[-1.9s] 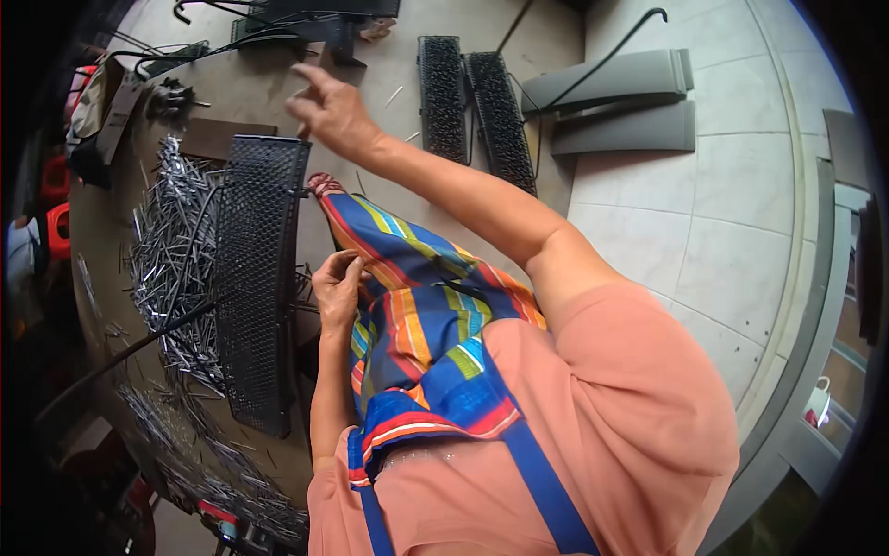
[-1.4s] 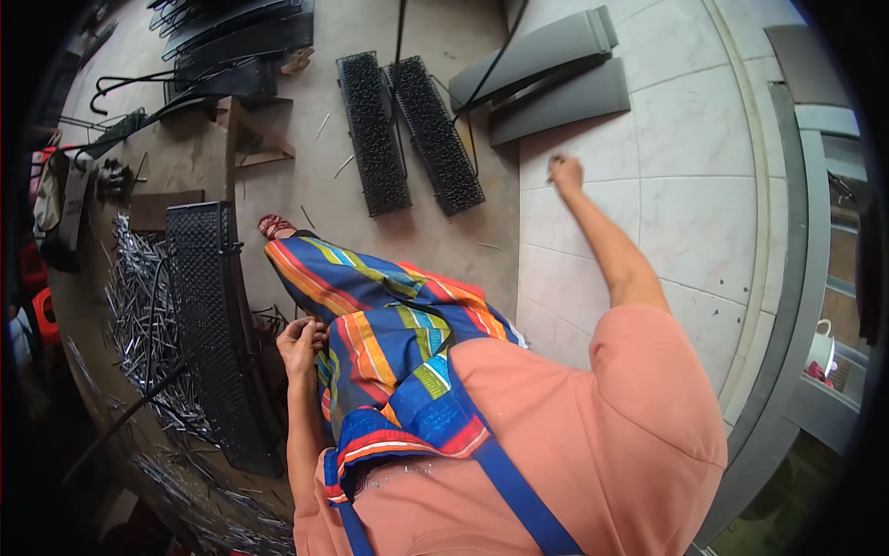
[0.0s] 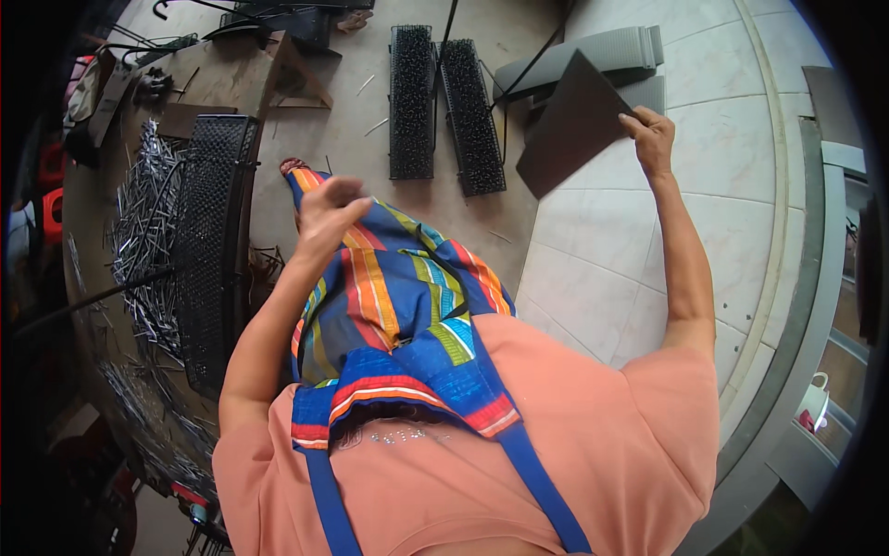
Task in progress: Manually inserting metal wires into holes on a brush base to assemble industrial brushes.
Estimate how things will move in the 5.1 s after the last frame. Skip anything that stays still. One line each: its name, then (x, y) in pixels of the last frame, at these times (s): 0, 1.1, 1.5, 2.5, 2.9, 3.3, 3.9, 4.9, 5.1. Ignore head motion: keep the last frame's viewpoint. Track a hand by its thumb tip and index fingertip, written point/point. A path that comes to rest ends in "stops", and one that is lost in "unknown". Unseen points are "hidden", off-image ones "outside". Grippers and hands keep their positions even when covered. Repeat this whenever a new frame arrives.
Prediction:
black perforated brush base with hooked handle: (213, 250) (213, 250) (222, 233) (279, 325) (278, 336) (264, 332) (265, 335) (278, 305) (260, 269)
grey perforated sheet: (576, 122) (382, 114) (409, 136) (451, 142) (389, 189) (370, 197) (408, 161) hidden hidden
left hand: (371, 204)/(361, 187) (199, 205)/(202, 200) (127, 245)/(140, 231) (186, 361)/(212, 387) (203, 380)/(232, 405) (214, 385)/(239, 410) (220, 377)/(245, 399) (177, 340)/(191, 356) (146, 300)/(153, 304)
right hand: (622, 114)/(638, 131) (428, 107)/(428, 114) (446, 103)/(463, 116) (430, 107)/(471, 83) (342, 181)/(375, 154) (314, 202)/(342, 181) (436, 101)/(438, 109) (279, 192)/(282, 201) (233, 137)/(241, 162)

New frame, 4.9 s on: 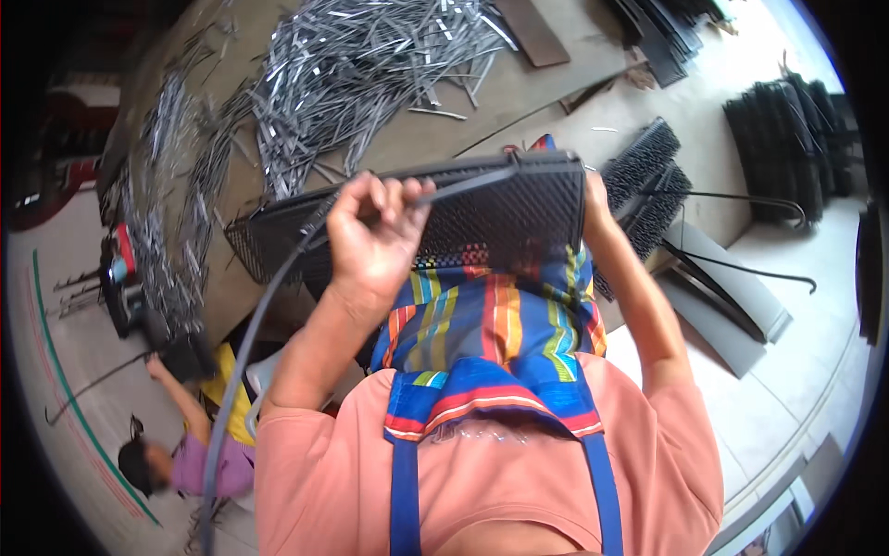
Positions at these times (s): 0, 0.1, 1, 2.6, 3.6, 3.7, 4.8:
black perforated brush base with hooked handle: (424, 220) (435, 174) (414, 149) (414, 149) (449, 146) (447, 150) (472, 160)
left hand: (365, 172)/(371, 208) (362, 91)/(374, 107) (418, 222)/(431, 217) (390, 249)/(390, 237) (297, 224)/(300, 223) (294, 219)/(295, 222) (304, 109)/(293, 116)
right hand: (559, 168)/(543, 171) (573, 86)/(549, 104) (579, 216)/(577, 232) (608, 178)/(608, 187) (587, 58)/(596, 71) stops

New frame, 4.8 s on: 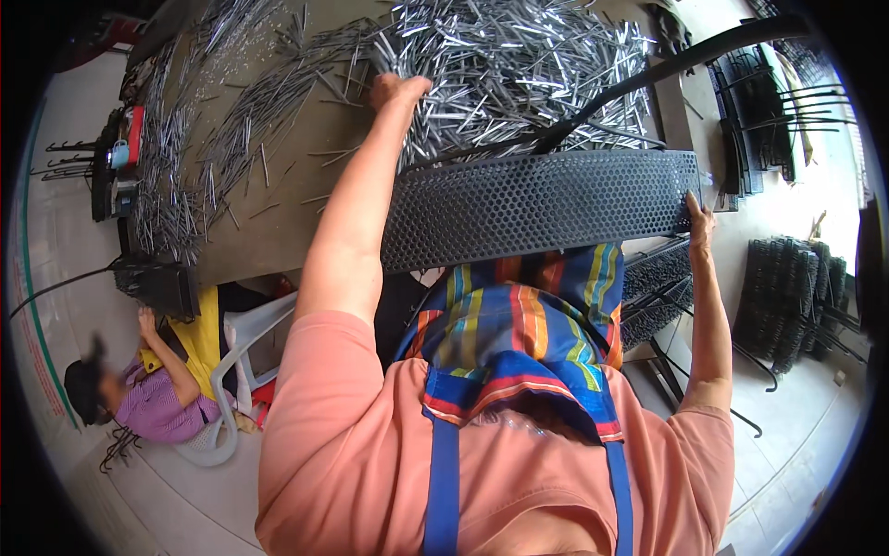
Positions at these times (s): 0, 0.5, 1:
black perforated brush base with hooked handle: (535, 208) (526, 209) (513, 207)
handful of shiny metal wires: (393, 69) (401, 73) (385, 32)
left hand: (417, 90)/(398, 90) (426, 83)/(420, 86) (415, 37)/(400, 32)
right hand: (687, 190)/(688, 202) (683, 189)/(683, 201) (669, 132)/(680, 122)

